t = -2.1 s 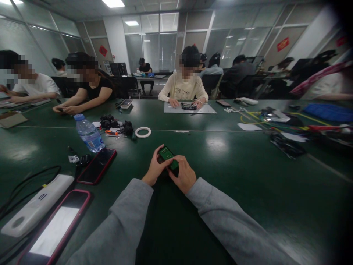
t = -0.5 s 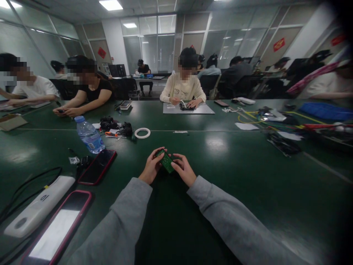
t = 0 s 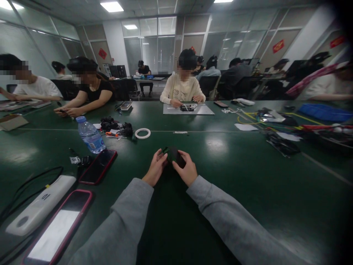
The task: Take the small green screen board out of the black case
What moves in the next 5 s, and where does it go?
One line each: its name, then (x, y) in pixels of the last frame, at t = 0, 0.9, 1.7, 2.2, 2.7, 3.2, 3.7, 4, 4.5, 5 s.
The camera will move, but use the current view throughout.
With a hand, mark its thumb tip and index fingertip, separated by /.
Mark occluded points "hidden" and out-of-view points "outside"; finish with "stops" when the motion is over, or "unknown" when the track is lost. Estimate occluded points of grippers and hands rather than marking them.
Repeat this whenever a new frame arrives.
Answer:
black plastic case: (175, 157) (163, 161) (173, 154) (172, 156) (173, 156) (173, 155) (171, 160) (168, 160) stops
small green screen board: (165, 161) (162, 160) (172, 153) (172, 155) (173, 155) (173, 155) (171, 158) (169, 158) hidden hidden
left hand: (166, 155)/(164, 149) (154, 148)/(166, 150) (171, 160)/(165, 150) (170, 160)/(164, 150) (170, 160)/(166, 151) (170, 160)/(166, 151) (159, 150)/(170, 154) (158, 152)/(173, 153) (157, 151)/(168, 152) (155, 152)/(167, 153)
right hand: (174, 162)/(178, 152) (170, 163)/(172, 158) (175, 159)/(180, 157) (175, 159)/(179, 155) (176, 160)/(181, 157) (176, 159)/(182, 158) (176, 157)/(176, 157) (175, 157)/(171, 157) (166, 167)/(171, 154) (167, 167)/(170, 156)

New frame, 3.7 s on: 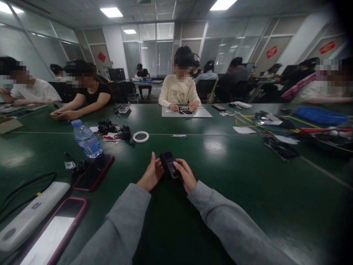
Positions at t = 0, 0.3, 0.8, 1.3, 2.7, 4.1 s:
black plastic case: (170, 165) (167, 165) (166, 164) (165, 166) (178, 158) hidden
small green screen board: (169, 163) (168, 163) hidden hidden (161, 166) (150, 162)
left hand: (157, 155)/(169, 159) (156, 157)/(172, 158) (155, 156)/(166, 157) (154, 156)/(166, 157) (151, 155)/(165, 155) (142, 151)/(156, 151)
right hand: (175, 163)/(175, 162) (174, 162)/(170, 162) (165, 172)/(170, 159) (165, 173)/(169, 161) (176, 163)/(182, 155) unknown

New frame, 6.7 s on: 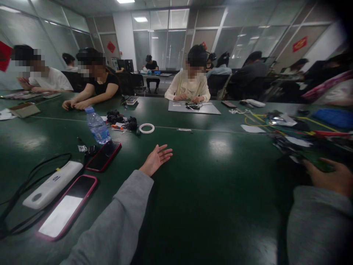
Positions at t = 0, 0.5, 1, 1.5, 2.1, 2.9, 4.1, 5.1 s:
black plastic case: hidden hidden hidden (171, 153) (171, 152) (172, 152) (174, 141) (171, 148)
small green screen board: hidden hidden hidden (171, 153) (171, 152) (172, 152) (174, 141) (171, 148)
left hand: (158, 145)/(166, 146) (159, 145)/(167, 145) (160, 145)/(167, 145) (168, 153)/(170, 148) (169, 155)/(166, 147) (169, 155)/(165, 146) (260, 233)/(254, 238) (169, 153)/(167, 144)

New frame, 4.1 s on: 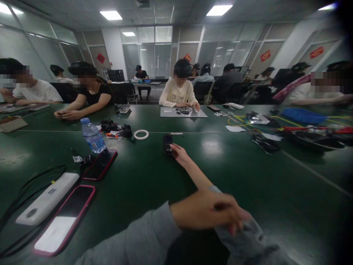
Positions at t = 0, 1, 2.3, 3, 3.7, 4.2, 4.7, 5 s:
black plastic case: (168, 144) (165, 151) stops
small green screen board: (168, 144) (165, 151) stops
left hand: (236, 207)/(234, 214) (164, 155)/(162, 147) stops
right hand: (171, 146)/(170, 143) (169, 153)/(168, 147) (169, 152)/(167, 148) (168, 154)/(168, 148) stops

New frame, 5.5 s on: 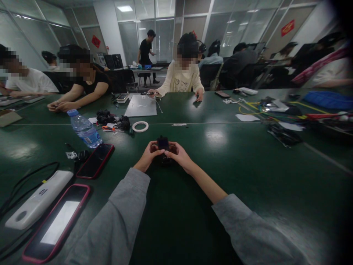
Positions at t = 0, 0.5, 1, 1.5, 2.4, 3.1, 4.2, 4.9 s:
black plastic case: (163, 148) (163, 148) (163, 148) (164, 148) (160, 153) (156, 160) stops
small green screen board: (163, 148) (163, 148) (163, 148) (164, 148) (160, 153) (156, 160) (161, 156) (159, 155)
left hand: (163, 151)/(160, 143) (163, 151)/(160, 143) (163, 150)/(159, 143) (162, 149)/(159, 142) (152, 150)/(156, 149) (145, 150)/(159, 150) (151, 149)/(164, 151) (147, 150)/(160, 151)
right hand: (166, 153)/(167, 144) (166, 153)/(167, 144) (166, 153)/(167, 144) (166, 151)/(167, 143) (162, 165)/(164, 149) (158, 172)/(161, 154) (161, 168)/(163, 154) (160, 169)/(162, 155)

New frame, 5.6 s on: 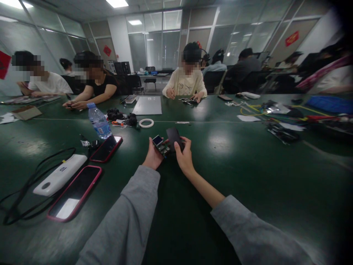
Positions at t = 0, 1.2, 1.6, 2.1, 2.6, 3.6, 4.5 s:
black plastic case: (175, 139) (176, 141) (175, 142) (172, 143) (172, 143) (170, 141) (203, 140)
right hand: (177, 143)/(181, 138) (182, 141)/(180, 138) (181, 141)/(179, 138) (178, 142)/(175, 139) (177, 143)/(174, 140) (170, 146)/(173, 137) (204, 150)/(210, 137)

